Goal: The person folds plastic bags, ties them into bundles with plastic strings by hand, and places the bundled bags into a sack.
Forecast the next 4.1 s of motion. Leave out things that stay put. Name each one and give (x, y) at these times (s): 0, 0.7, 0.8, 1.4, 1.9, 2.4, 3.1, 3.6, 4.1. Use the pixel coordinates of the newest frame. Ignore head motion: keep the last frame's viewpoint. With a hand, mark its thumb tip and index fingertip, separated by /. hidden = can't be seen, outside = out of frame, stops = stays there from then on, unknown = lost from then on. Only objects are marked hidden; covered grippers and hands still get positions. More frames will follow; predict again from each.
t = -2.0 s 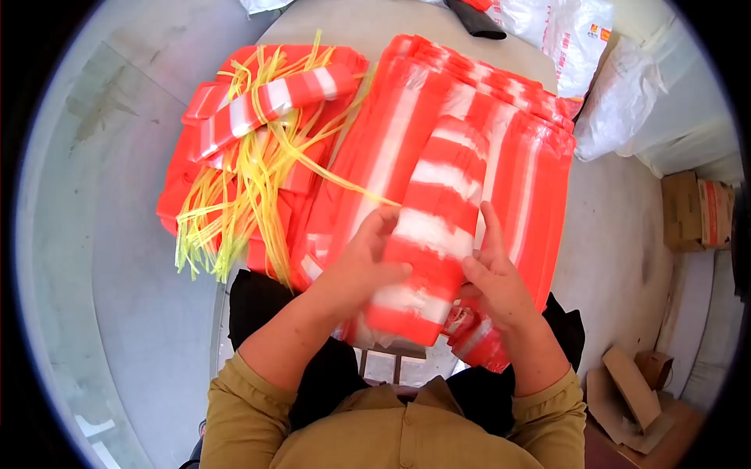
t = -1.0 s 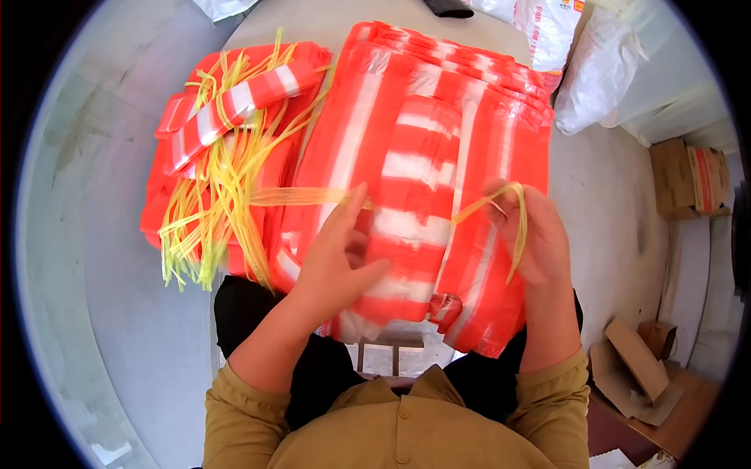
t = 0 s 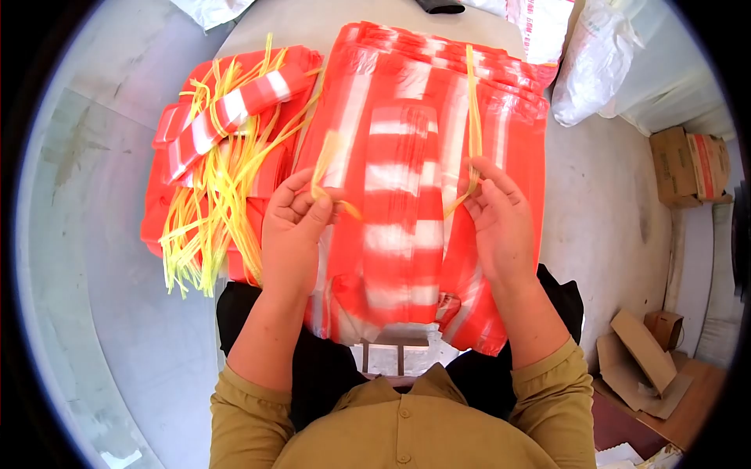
folded red-and-white striped bag bundle: (402, 216) (402, 216) (402, 216) (402, 216) (402, 216) (400, 219) (395, 208) (385, 219) (385, 217)
yellow plastic string: (453, 206) (376, 246) (373, 225) (394, 245) (394, 217) (392, 229) (401, 228) (401, 249) (401, 223)
left hand: (323, 193)/(309, 165) (362, 242)/(367, 234) (364, 245)/(360, 229) (380, 245)/(379, 232) (339, 210)/(336, 207) (358, 224)/(348, 225) (394, 275)/(412, 258) (388, 249)/(388, 239) (396, 254)/(390, 244)
right hand: (485, 181)/(471, 155) (397, 253)/(379, 233) (397, 259)/(376, 239) (400, 257)/(396, 241) (440, 219)/(444, 215) (433, 212)/(426, 242) (401, 248)/(411, 243) (399, 258)/(400, 247) (406, 244)/(393, 229)

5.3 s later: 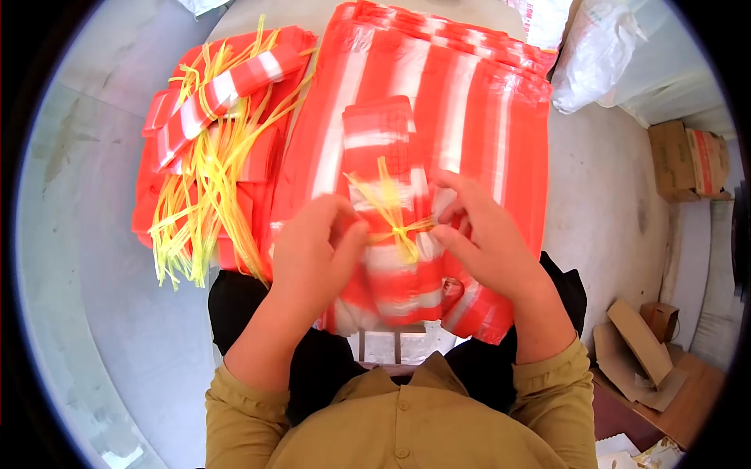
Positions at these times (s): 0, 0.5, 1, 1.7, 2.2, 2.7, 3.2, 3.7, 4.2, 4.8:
folded red-and-white striped bag bundle: (391, 213) (388, 287) (470, 347) (558, 343) (523, 328) (516, 317) (528, 313) (548, 338) stops
yellow plastic string: (398, 230) (408, 279) (460, 321) (552, 341) (514, 325) (505, 318) (514, 317) hidden hidden hidden
left hand: (363, 232)/(349, 216) (388, 277)/(393, 243) (451, 327)/(447, 296) (435, 369)/(435, 347) (401, 337)/(399, 328) (392, 336)/(391, 330) (407, 347)/(401, 342) (326, 272)/(337, 235) (149, 161)/(151, 157) (165, 146)/(165, 149)
right hand: (437, 232)/(435, 182) (450, 266)/(484, 193) (452, 371)/(457, 322) (534, 362)/(540, 351) (503, 343)/(507, 335) (487, 340)/(491, 335) (498, 333)/(496, 328) (523, 253)/(517, 246) (506, 288)/(501, 285) (508, 317)/(504, 317)

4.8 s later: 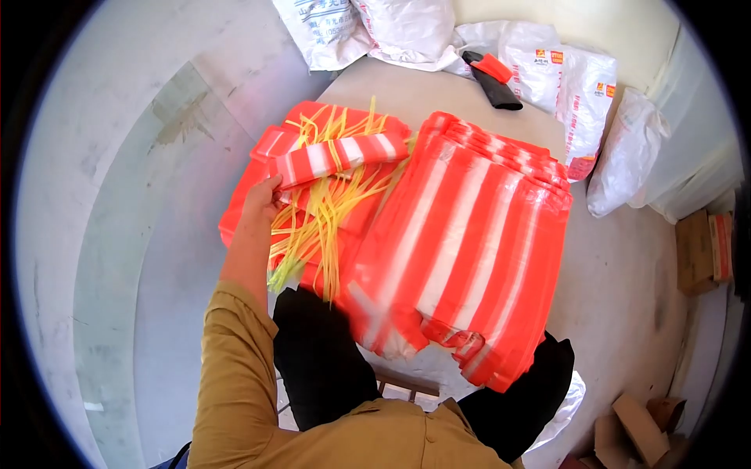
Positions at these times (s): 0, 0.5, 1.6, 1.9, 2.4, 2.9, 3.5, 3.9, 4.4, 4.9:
red-and-white striped bag bundle with yellow tie: (337, 156) (362, 137) (569, 385) (533, 413) (518, 407) (526, 409) (528, 408) (533, 409) (535, 401) (555, 394)
left hand: (277, 174)/(276, 177) (314, 124)/(309, 128) (560, 453)/(594, 383) (491, 405)/(517, 368) (446, 407)/(456, 390) (430, 399)/(434, 388) (435, 399)/(436, 388) (429, 398)/(429, 388) (427, 389)/(426, 378) (425, 404)/(430, 393)
right hand: (516, 391)/(512, 391) (538, 408)/(534, 407) (558, 432)/(566, 417) (524, 427)/(525, 420) (500, 425)/(509, 422) (500, 416)/(517, 407) (491, 425)/(501, 417) (509, 418)/(522, 408) (506, 411)/(521, 398) (538, 401)/(551, 394)

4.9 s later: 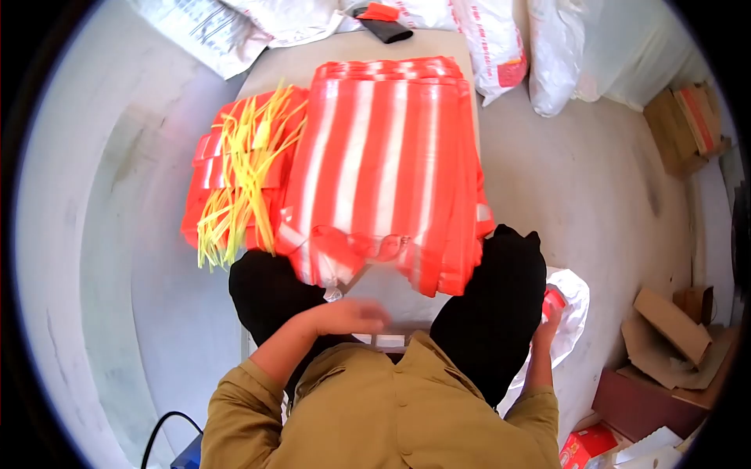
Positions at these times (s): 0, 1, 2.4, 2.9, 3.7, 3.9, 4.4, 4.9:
left hand: (378, 327)/(386, 317) (301, 246)/(297, 234) (295, 193)/(288, 183) (292, 263)/(278, 223) (348, 215)/(351, 186) (335, 223)/(343, 199) (346, 237)/(355, 223) (340, 220)/(345, 215)
right hand: (538, 312)/(550, 302) (384, 235)/(365, 216) (393, 198)/(383, 203) (365, 243)/(356, 233) (366, 255)/(356, 249) (363, 254)/(354, 247) (391, 227)/(388, 214) (433, 231)/(447, 199)

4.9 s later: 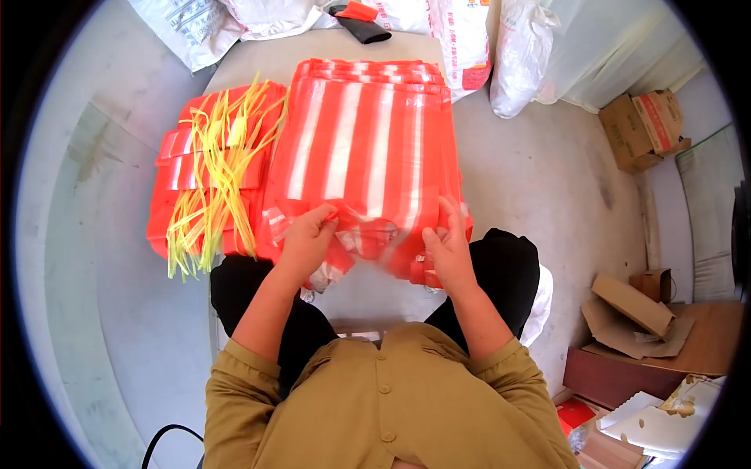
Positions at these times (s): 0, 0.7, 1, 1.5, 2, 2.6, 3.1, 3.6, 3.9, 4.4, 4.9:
red-and-white striped plastic bags: (363, 155) (358, 157) (357, 151) (355, 149) (356, 149) (358, 146) (356, 144) (363, 160) (365, 171) stops
left hand: (335, 221)/(339, 216) (336, 247)/(345, 238) (340, 250)/(346, 241) (342, 249)/(353, 235) (343, 218)/(340, 213) (338, 232)/(346, 207) (319, 216)/(328, 197) (300, 235)/(316, 217) (303, 236)/(304, 229) (302, 212)/(297, 223) (301, 214)/(291, 209)
right hand: (427, 230)/(437, 200) (414, 249)/(404, 241) (377, 215)/(372, 213) (363, 210)/(356, 196) (364, 247)/(360, 237) (369, 234)/(357, 211) (376, 220)/(358, 203) (395, 240)/(382, 221) (405, 233)/(401, 229) (390, 199)/(395, 197) (404, 224)/(385, 201)

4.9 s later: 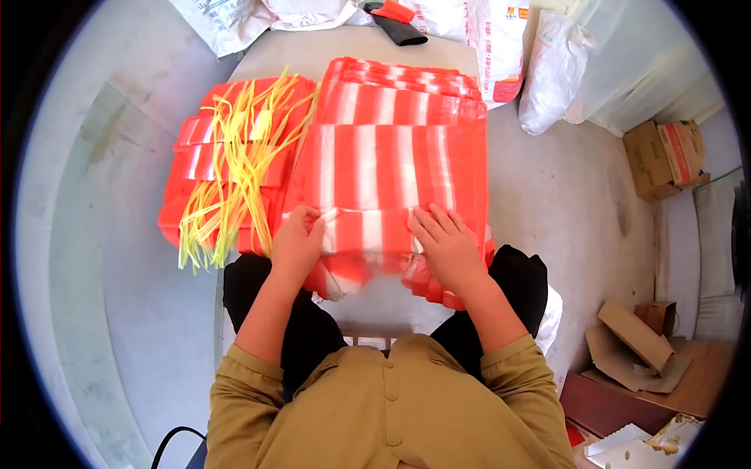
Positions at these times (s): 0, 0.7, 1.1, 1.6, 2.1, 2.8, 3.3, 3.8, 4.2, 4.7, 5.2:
red-and-white striped plastic bags: (393, 188) (397, 200) (397, 196) (401, 194) (402, 195) (403, 191) (406, 188) (407, 208) (409, 197) (410, 192) (424, 201)
left hand: (324, 222)/(314, 215) (322, 250)/(334, 233) (329, 209)/(320, 202) (327, 200)/(320, 201) (326, 197)/(317, 196) (356, 236)/(368, 200) (345, 227)/(358, 198) (338, 219)/(336, 207) (373, 228)/(386, 193) (362, 205)/(371, 183) (419, 239)/(397, 209)
right hand: (429, 244)/(413, 219) (445, 238)/(445, 229) (439, 202)/(448, 199) (471, 200)/(471, 187) (473, 199)/(474, 194) (472, 199)/(474, 188) (465, 217)/(451, 191) (477, 199)/(475, 197) (439, 209)/(435, 182) (458, 199)/(449, 181) (455, 191)/(460, 159)

